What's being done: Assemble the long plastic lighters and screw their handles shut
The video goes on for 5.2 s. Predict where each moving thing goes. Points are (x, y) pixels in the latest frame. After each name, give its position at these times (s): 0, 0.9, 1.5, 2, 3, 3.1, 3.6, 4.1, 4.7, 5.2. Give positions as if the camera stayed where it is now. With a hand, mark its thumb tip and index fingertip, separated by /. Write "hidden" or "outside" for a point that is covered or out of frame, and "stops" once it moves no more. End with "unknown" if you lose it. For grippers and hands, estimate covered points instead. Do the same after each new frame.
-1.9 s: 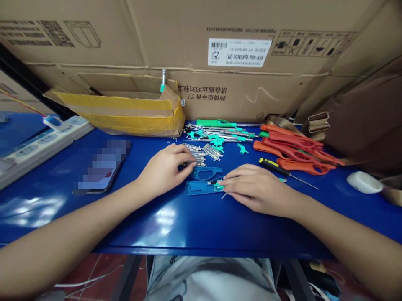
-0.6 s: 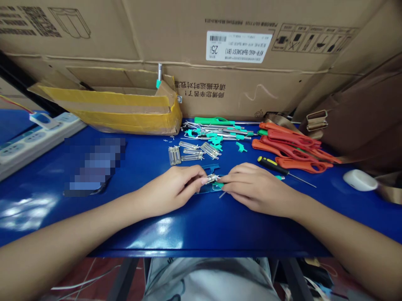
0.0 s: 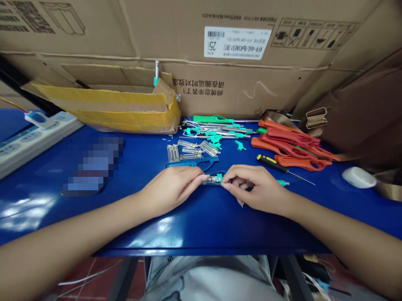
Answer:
clear lighter fuel tank: (207, 180) (210, 191) (208, 187) (205, 188) (200, 180) (201, 180) (202, 181) (202, 184) stops
left hand: (205, 179)/(202, 186) (211, 184)/(209, 193) (210, 179)/(206, 191) (211, 194)/(216, 189) (211, 183)/(209, 183) (212, 184)/(209, 185) (212, 186)/(211, 186) (212, 188)/(210, 188) stops
right hand: (224, 186)/(224, 188) (222, 188)/(222, 189) (222, 200)/(216, 195) (223, 193)/(219, 195) (225, 186)/(221, 189) (225, 186)/(221, 189) (224, 186)/(220, 189) (225, 188)/(221, 192) stops

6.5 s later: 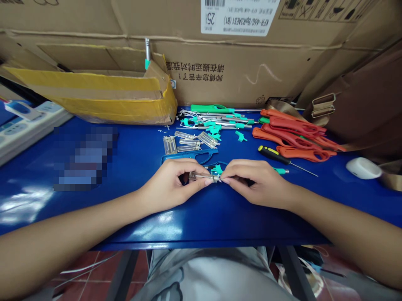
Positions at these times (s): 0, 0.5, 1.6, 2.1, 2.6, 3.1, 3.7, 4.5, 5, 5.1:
clear lighter fuel tank: (202, 177) (202, 179) (202, 176) (202, 176) (202, 169) (199, 173) (196, 173) stops
left hand: (211, 182)/(212, 181) (212, 183)/(215, 182) (213, 180)/(214, 178) (213, 180)/(216, 177) (195, 170)/(206, 168) (197, 174)/(199, 174) (199, 173)/(201, 174) (197, 174)/(202, 173) (200, 174)/(203, 173) (200, 175)/(203, 173)
right hand: (226, 181)/(221, 184) (225, 183)/(220, 187) (227, 179)/(221, 182) (227, 179)/(222, 183) (234, 172)/(226, 168) (229, 178)/(223, 168) (229, 176)/(221, 166) (225, 186)/(212, 169) (223, 197)/(207, 173) (223, 197)/(207, 172)

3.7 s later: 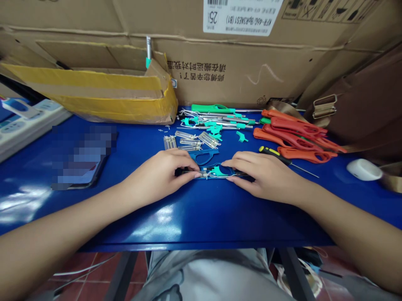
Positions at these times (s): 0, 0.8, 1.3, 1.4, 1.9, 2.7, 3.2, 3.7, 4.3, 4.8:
left hand: (200, 174)/(202, 175) (198, 174)/(203, 174) (201, 175)/(204, 173) (201, 175)/(204, 173) (201, 174)/(201, 174) (201, 177)/(202, 173) (202, 180)/(215, 175) stops
right hand: (230, 177)/(222, 166) (226, 186)/(213, 170) (224, 198)/(208, 173) (224, 198)/(208, 173) (224, 195)/(209, 172) (235, 172)/(221, 160) (237, 170)/(237, 169) (232, 173)/(232, 175) (231, 173)/(230, 175) (230, 180)/(224, 179)

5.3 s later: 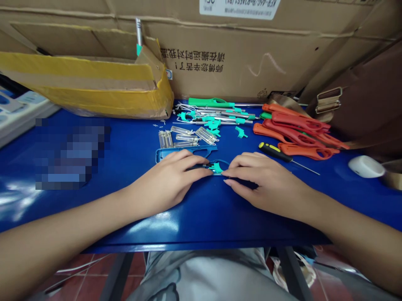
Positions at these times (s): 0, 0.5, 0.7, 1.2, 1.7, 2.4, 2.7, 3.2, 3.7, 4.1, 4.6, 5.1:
blue lighter body with green trigger and metal nozzle: (218, 169) (218, 169) (218, 169) (219, 169) (218, 170) (219, 170) (219, 170) (221, 174) (221, 174) (219, 179) (218, 175) (220, 175)
blue handle cover half: (189, 150) (189, 150) (189, 150) (189, 150) (189, 150) (187, 154) (185, 153) (197, 155) (209, 159) (208, 170) (209, 168) (214, 168)
left hand: (196, 177)/(214, 174) (196, 177)/(214, 174) (198, 178)/(214, 175) (197, 178)/(214, 175) (196, 178)/(214, 175) (166, 165)/(175, 163) (162, 162)/(173, 161) (175, 156)/(182, 152) (198, 162)/(195, 147) (197, 180)/(204, 165) (191, 177)/(197, 165) (199, 179)/(203, 166)
right hand: (228, 181)/(223, 183) (231, 176)/(227, 179) (232, 177)/(230, 182) (242, 168)/(238, 172) (237, 171)/(242, 173) (236, 172)/(242, 174) (236, 171)/(243, 173) (233, 168)/(227, 143) (234, 161)/(224, 156) (229, 163)/(219, 163) (224, 179)/(217, 163) (232, 178)/(227, 166)

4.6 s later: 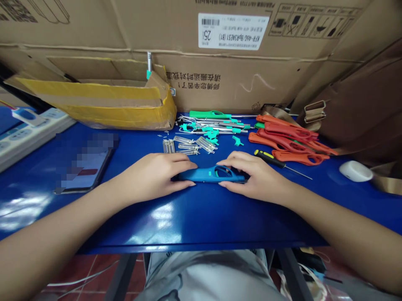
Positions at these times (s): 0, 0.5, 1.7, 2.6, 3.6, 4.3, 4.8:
left hand: (192, 182)/(198, 171) (199, 184)/(203, 172) (196, 185)/(199, 173) (201, 182)/(201, 175) (207, 175)/(213, 171) (205, 186)/(212, 178) (203, 189)/(210, 179)
right hand: (222, 183)/(215, 169) (230, 182)/(225, 172) (225, 184)/(224, 173) (227, 178)/(228, 176) (230, 184)/(218, 168) (230, 182)/(225, 178) (226, 186)/(232, 184)

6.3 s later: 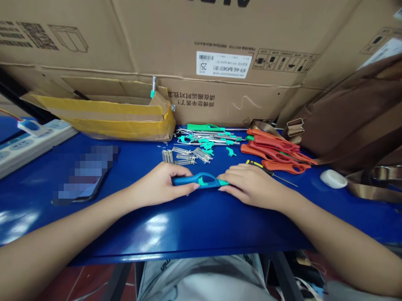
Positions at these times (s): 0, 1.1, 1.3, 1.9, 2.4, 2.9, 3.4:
blue lighter body with green trigger and metal nozzle: (207, 182) (208, 183) (215, 177) (220, 183) (220, 187) (224, 191) (223, 193)
blue handle cover half: (199, 179) (198, 181) (206, 177) (210, 181) (211, 183) (214, 190) (213, 191)
black and yellow screwdriver: (266, 170) (266, 170) (266, 170) (266, 170) (252, 161) (206, 126) (168, 134)
left hand: (199, 188)/(190, 192) (197, 187)/(190, 187) (192, 174)/(186, 182) (194, 186)/(198, 178) (194, 187)/(199, 176) (197, 202)/(202, 188) (197, 203)/(204, 185)
right hand: (221, 189)/(219, 185) (225, 188)/(232, 192) (234, 182)/(243, 188) (233, 169)/(241, 165) (245, 161)/(250, 161) (208, 130)/(209, 127) (172, 140)/(171, 135)

